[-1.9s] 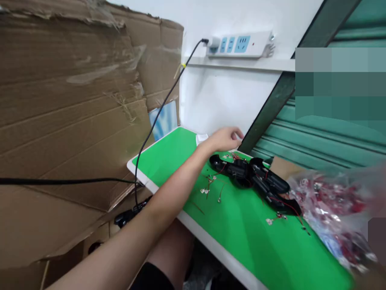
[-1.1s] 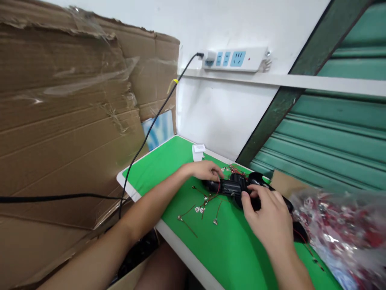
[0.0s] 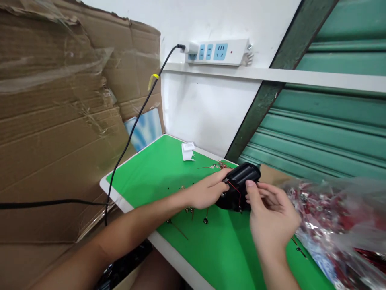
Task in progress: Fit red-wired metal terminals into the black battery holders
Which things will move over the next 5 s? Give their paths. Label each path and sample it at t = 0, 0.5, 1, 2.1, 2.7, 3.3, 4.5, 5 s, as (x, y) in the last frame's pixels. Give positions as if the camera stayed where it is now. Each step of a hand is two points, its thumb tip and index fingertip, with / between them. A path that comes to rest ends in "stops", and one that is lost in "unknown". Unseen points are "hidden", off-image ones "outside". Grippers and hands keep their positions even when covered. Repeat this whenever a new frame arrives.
black battery holder: (239, 184) (234, 184) (235, 186) (233, 187) (235, 185) (236, 188) (238, 187) (233, 190)
left hand: (229, 186)/(243, 178) (227, 183)/(238, 183) (230, 186)/(240, 183) (232, 191)/(237, 187) (234, 193)/(239, 185) (232, 186)/(238, 187) (233, 189)/(233, 186) (229, 185)/(242, 183)
right hand: (247, 179)/(255, 184) (238, 187)/(233, 179) (237, 189)/(245, 180) (237, 189)/(247, 184) (238, 190)/(247, 182) (236, 186)/(251, 167) (230, 189)/(248, 169) (234, 187)/(247, 165)

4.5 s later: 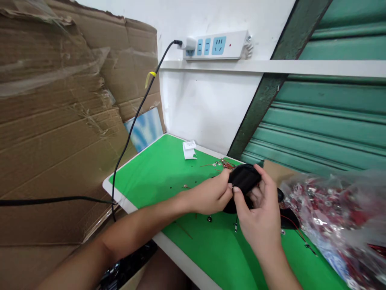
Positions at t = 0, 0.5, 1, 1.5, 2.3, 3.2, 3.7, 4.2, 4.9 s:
black battery holder: (241, 184) (236, 187) (205, 153) (206, 153) (211, 161) (206, 153) (207, 154) (208, 156) (220, 170)
red-wired metal terminal: (183, 230) (183, 230) (183, 230) (183, 230) (183, 230) (183, 230) (183, 230) (183, 230) (244, 173)
left hand: (236, 186)/(236, 183) (232, 182)/(245, 180) (201, 149)/(215, 149) (203, 151)/(217, 153) (210, 156)/(217, 162) (202, 151)/(215, 154) (203, 151)/(214, 153) (206, 153)/(216, 156) (224, 168)/(226, 166)
right hand: (233, 186)/(251, 165) (237, 184)/(250, 161) (228, 190)/(227, 182) (182, 212)/(178, 213) (210, 196)/(203, 196) unknown

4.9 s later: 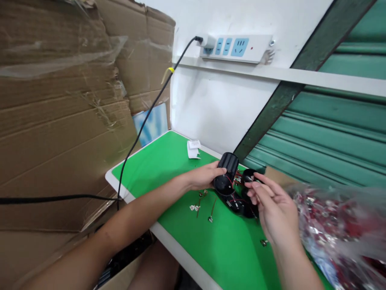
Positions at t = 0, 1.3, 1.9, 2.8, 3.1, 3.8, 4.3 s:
black battery holder: (226, 173) (232, 189) (231, 187) (233, 193) (234, 192) (236, 187) (238, 188)
red-wired metal terminal: (255, 180) (244, 188) (241, 190) (241, 191) (245, 197) (243, 202) (241, 201)
left hand: (231, 172)/(231, 169) (236, 174)/(238, 183) (235, 171)/(238, 181) (240, 174)/(242, 185) (239, 178)/(243, 185) (239, 190)/(244, 176) (243, 194)/(242, 179)
right hand: (252, 180)/(253, 175) (244, 194)/(237, 189) (242, 192)/(238, 190) (243, 194)/(247, 181) (244, 193)/(245, 183) (248, 190)/(254, 172) (242, 192)/(255, 172)

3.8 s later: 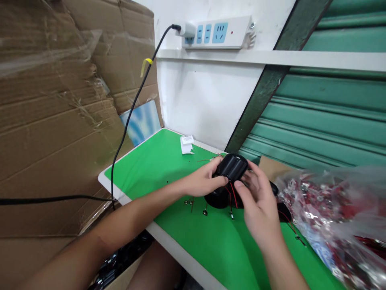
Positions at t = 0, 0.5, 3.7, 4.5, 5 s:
black battery holder: hidden hidden (220, 184) (228, 182) (231, 161)
left hand: (230, 180)/(235, 166) (233, 184)/(232, 168) (130, 269)/(140, 275) unknown
right hand: (238, 179)/(244, 161) (232, 181)/(244, 160) (215, 186)/(222, 172) (224, 191)/(218, 172) (254, 175)/(250, 170)

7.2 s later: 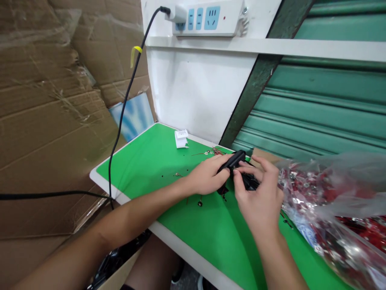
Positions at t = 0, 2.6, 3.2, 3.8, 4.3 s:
black battery holder: (230, 168) (236, 170) (207, 143) (203, 141) (212, 159)
left hand: (230, 169)/(242, 162) (233, 176)/(238, 165) (209, 140)/(208, 130) (204, 138)/(203, 130) (215, 147)/(225, 159)
right hand: (236, 170)/(250, 155) (231, 173)/(253, 148) (218, 178)/(218, 167) (203, 180)/(200, 181) (236, 170)/(234, 171)

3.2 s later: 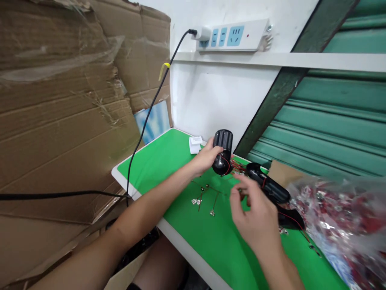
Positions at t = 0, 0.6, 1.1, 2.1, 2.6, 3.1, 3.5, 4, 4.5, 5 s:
black battery holder: (222, 151) (218, 149) (227, 168) (229, 168) (234, 181) (233, 180) (233, 180) (234, 179) (236, 181) (236, 182)
red-wired metal terminal: hidden hidden (251, 180) (254, 176) (253, 179) (253, 179) (252, 179) (252, 179) (244, 180) (240, 183)
left hand: (225, 149)/(223, 138) (219, 146)/(218, 138) (231, 156)/(241, 169) (232, 155)/(246, 171) (241, 162)/(250, 179) (240, 161)/(249, 177) (241, 162)/(250, 178) (240, 163)/(247, 177) (236, 180)/(246, 172) (235, 181)/(244, 175)
right hand: (234, 188)/(234, 177) (215, 189)/(212, 190) (252, 182)/(250, 183) (255, 177)/(251, 176) (249, 179)/(245, 176) (248, 179)/(245, 178) (249, 180)/(245, 178) (248, 180)/(243, 178) (246, 180)/(243, 179) (244, 183)/(242, 181)

